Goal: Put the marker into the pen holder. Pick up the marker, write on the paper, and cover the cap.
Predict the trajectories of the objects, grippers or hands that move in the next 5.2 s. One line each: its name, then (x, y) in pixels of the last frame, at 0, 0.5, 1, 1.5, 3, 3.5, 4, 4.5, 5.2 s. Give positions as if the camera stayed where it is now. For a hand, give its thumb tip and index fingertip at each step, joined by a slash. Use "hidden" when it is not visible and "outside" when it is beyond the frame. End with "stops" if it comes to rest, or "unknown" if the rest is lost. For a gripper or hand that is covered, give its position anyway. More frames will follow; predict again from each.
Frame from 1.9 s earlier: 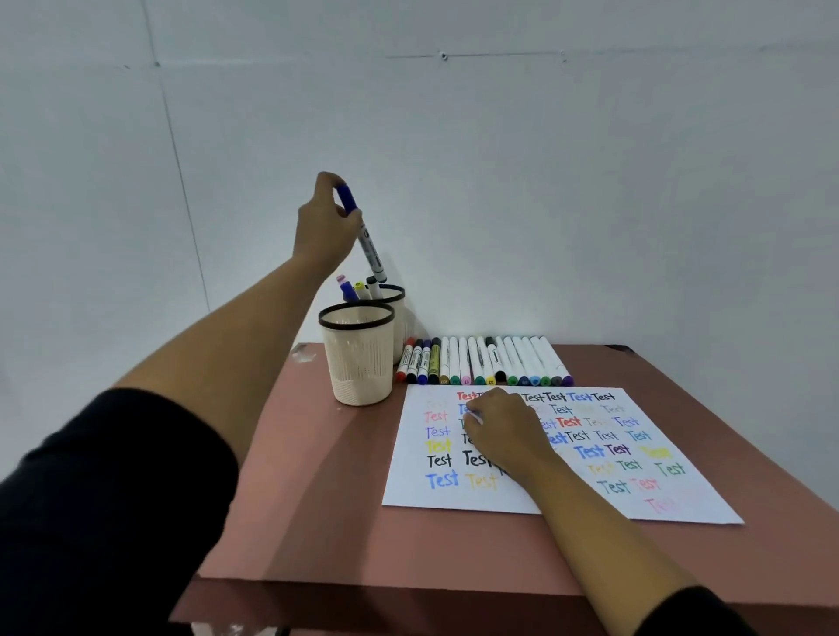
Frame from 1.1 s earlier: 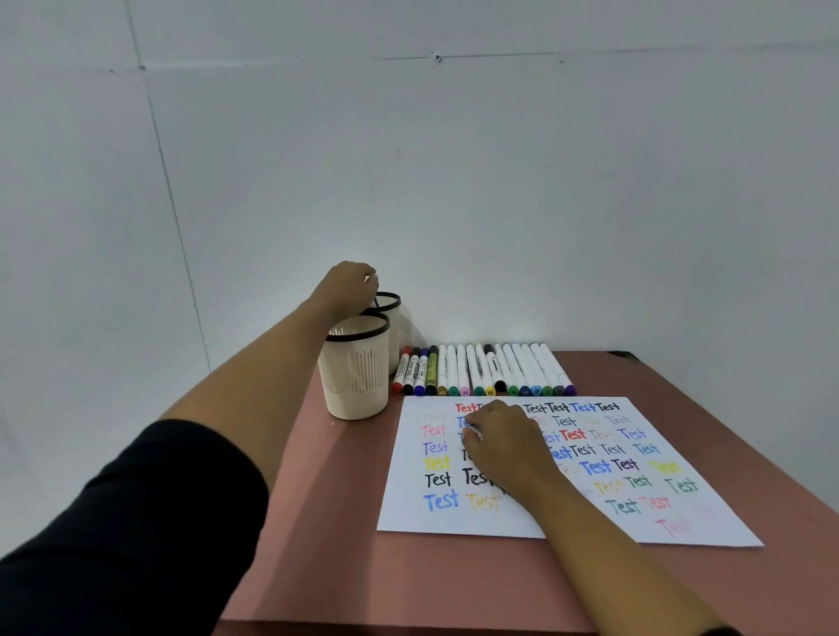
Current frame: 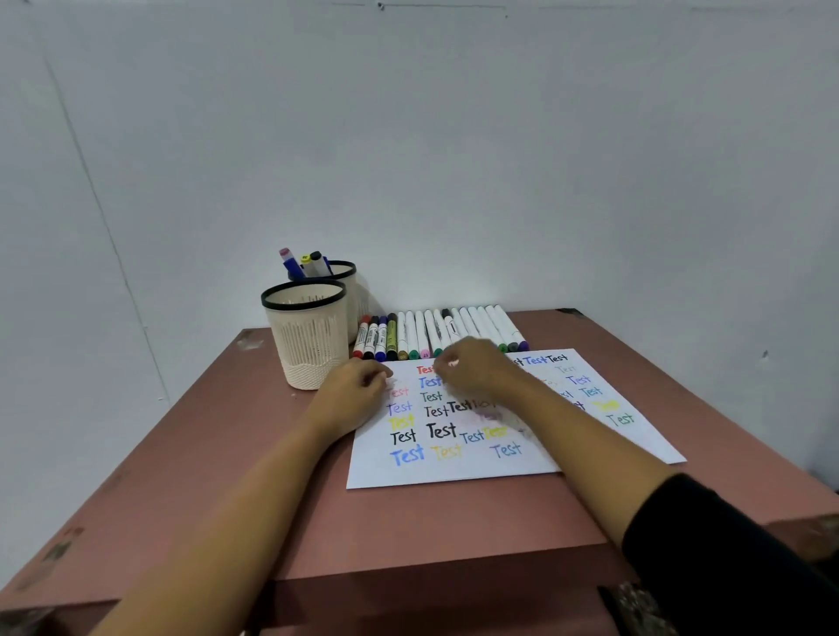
white marker with purple ends: (510, 328) (510, 328) (517, 316) (468, 304) (446, 349) (491, 336) (440, 314) (425, 329) (427, 331)
white cap with purple end: (499, 311) (499, 311) (501, 310) (420, 307) (396, 380) (352, 366) stops
left hand: (380, 369)/(388, 369) (392, 377)/(399, 373) (396, 382)/(402, 373) (390, 376)/(395, 362) (418, 377)/(391, 395) (366, 354)/(362, 363) (361, 353)/(360, 371) stops
right hand: (440, 362)/(445, 374) (532, 336)/(531, 342) (538, 330)/(537, 330) (509, 300)/(501, 291) (428, 352)/(420, 356) (461, 336)/(469, 337) (408, 328)/(417, 332) (389, 338)/(398, 348) (402, 341)/(406, 349)

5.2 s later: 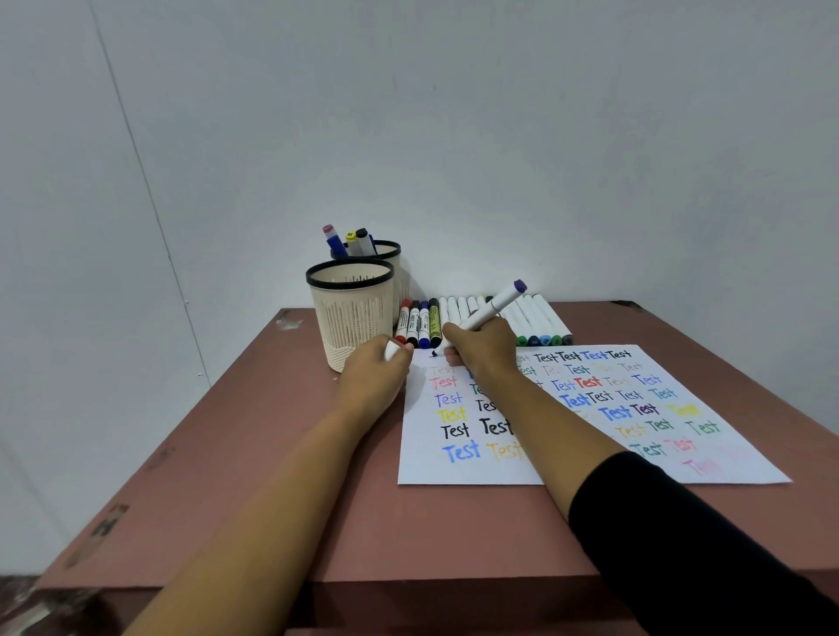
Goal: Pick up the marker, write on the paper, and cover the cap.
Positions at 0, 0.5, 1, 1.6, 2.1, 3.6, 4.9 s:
white marker with purple ends: (480, 317) (486, 314) (490, 312) (491, 313) (494, 312) (520, 320) (504, 331)
white cap with purple end: (392, 350) (392, 350) (392, 349) (393, 349) (393, 349) (428, 360) (448, 353)
left hand: (408, 338)/(406, 357) (409, 338)/(405, 357) (409, 338)/(406, 357) (409, 339)/(406, 356) (409, 339)/(407, 357) (437, 354)/(432, 350) (449, 339)/(453, 364)
right hand: (449, 327)/(453, 336) (454, 330)/(456, 337) (460, 326)/(463, 336) (460, 327)/(461, 337) (464, 324)/(469, 332) (480, 319)/(478, 327) (461, 332)/(457, 340)

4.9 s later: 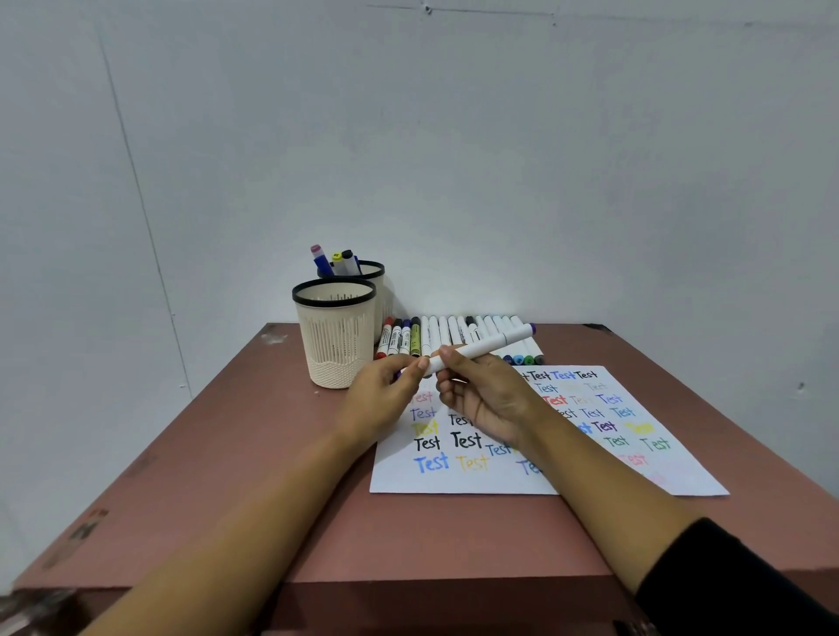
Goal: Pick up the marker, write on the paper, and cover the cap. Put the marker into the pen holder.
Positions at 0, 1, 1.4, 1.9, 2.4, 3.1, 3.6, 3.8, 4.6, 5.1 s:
white marker with purple ends: (475, 350) (362, 207) (348, 235) (342, 261) (342, 258) stops
white cap with purple end: (422, 370) (329, 169) (332, 207) hidden hidden (341, 250) stops
white marker with gray ends: (530, 345) (530, 345) (530, 345) (530, 345) (530, 345) (530, 345) (530, 345) (527, 338) (506, 289) (466, 359)
white cap with gray end: (517, 321) (517, 321) (517, 321) (517, 321) (517, 321) (517, 321) (517, 321) (516, 322) (467, 277) (417, 375)
left hand: (425, 356)/(428, 380) (340, 176)/(335, 163) (335, 212)/(324, 193) (345, 236)/(353, 253) (373, 202)/(388, 206) (408, 374)/(413, 376) (411, 372)/(416, 371) (412, 372)/(417, 371) (415, 362)/(420, 343) (423, 372)/(417, 339)
right hand: (436, 350)/(432, 358) (448, 376)/(443, 389) (449, 374)/(441, 374) (445, 373)/(440, 371) (451, 370)/(446, 380) (445, 380)/(444, 379) (544, 342)/(545, 348) (546, 350)/(549, 350) (538, 296)/(536, 292) (494, 333)/(494, 349)

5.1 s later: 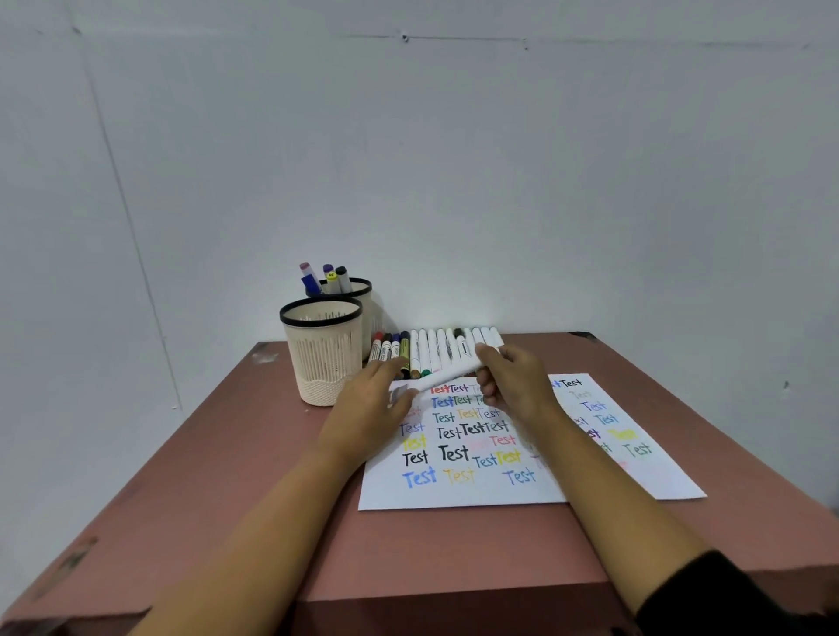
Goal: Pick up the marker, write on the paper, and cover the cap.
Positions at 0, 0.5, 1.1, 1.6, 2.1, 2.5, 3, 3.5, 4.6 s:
white marker with gray ends: (452, 372) (457, 369) (487, 354) (467, 330) (443, 353) (446, 353) (450, 352) (445, 354) (457, 351)
white cap with gray end: (406, 389) (413, 390) (385, 387) (359, 380) stops
left hand: (411, 386)/(404, 355) (428, 388)/(425, 378) (407, 384)/(401, 369) (371, 369)/(377, 375) stops
right hand: (478, 346)/(479, 362) (439, 360)/(437, 374) (467, 343)/(467, 354) (434, 354)/(439, 346) (414, 374)/(419, 372) (416, 373)/(422, 371) (418, 373)/(424, 373) (415, 374)/(423, 372) (427, 368)/(435, 369)

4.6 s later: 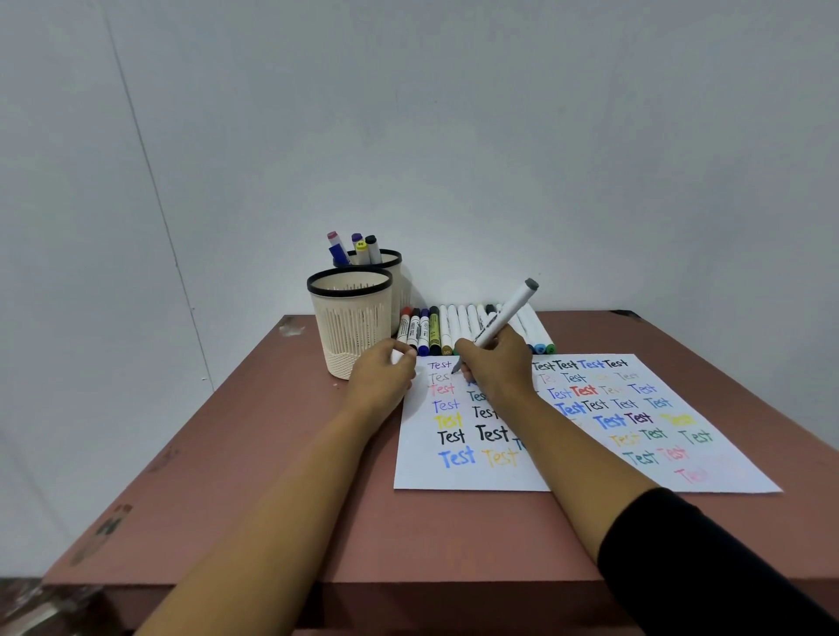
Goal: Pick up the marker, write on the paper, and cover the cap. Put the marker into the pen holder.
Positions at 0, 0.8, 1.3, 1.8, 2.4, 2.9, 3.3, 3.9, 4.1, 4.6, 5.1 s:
white marker with gray ends: (496, 327) (507, 322) (518, 317) (501, 314) (475, 325) (475, 328) (452, 311) (370, 191) (360, 188) (366, 219) (371, 246)
white cap with gray end: (396, 355) (399, 352) (410, 355) (421, 357) (425, 348) (428, 350) (404, 305) (342, 144) (337, 141) (354, 195) (368, 239)
left hand: (408, 347)/(414, 350) (417, 336)/(418, 343) (404, 342)/(408, 361) (431, 354)/(424, 351) (435, 341)/(436, 341) (439, 345)/(435, 347) (423, 303)/(421, 307) (352, 151)/(337, 130) (341, 148)/(329, 127) (369, 230)/(368, 254) (432, 236)/(432, 219)
right hand: (462, 344)/(470, 345) (471, 340)/(480, 341) (479, 324)/(477, 324) (464, 321)/(466, 325) (446, 323)/(447, 336) (445, 327)/(446, 338) (500, 304)/(483, 325) (460, 356)/(455, 364) stops

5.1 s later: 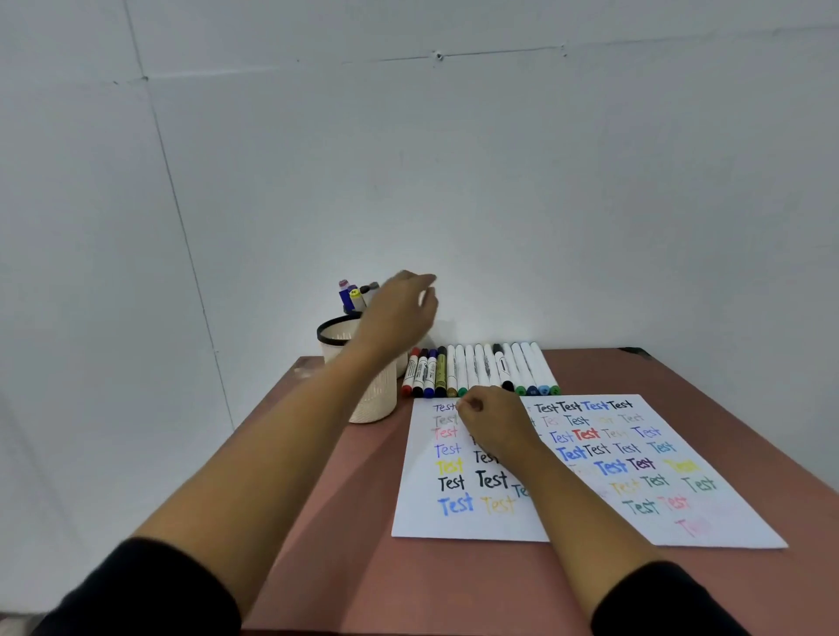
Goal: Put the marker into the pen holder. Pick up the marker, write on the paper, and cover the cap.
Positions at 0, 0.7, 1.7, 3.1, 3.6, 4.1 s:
white marker with green ends: (544, 368) (544, 368) (543, 365) (497, 383) (501, 387) (531, 375)
white cap with green end: (535, 349) (535, 349) (535, 351) (449, 406) (453, 413) (428, 402)
left hand: (432, 286)/(433, 269) (435, 395)/(444, 393) (442, 394)/(450, 392) (470, 401)/(465, 394) (475, 406)/(470, 400) (455, 402)/(449, 381)
right hand: (462, 395)/(458, 404) (472, 372)/(468, 374) (564, 374)/(564, 375) (476, 378)/(474, 389) (476, 377)/(476, 394) (509, 360)/(503, 375)

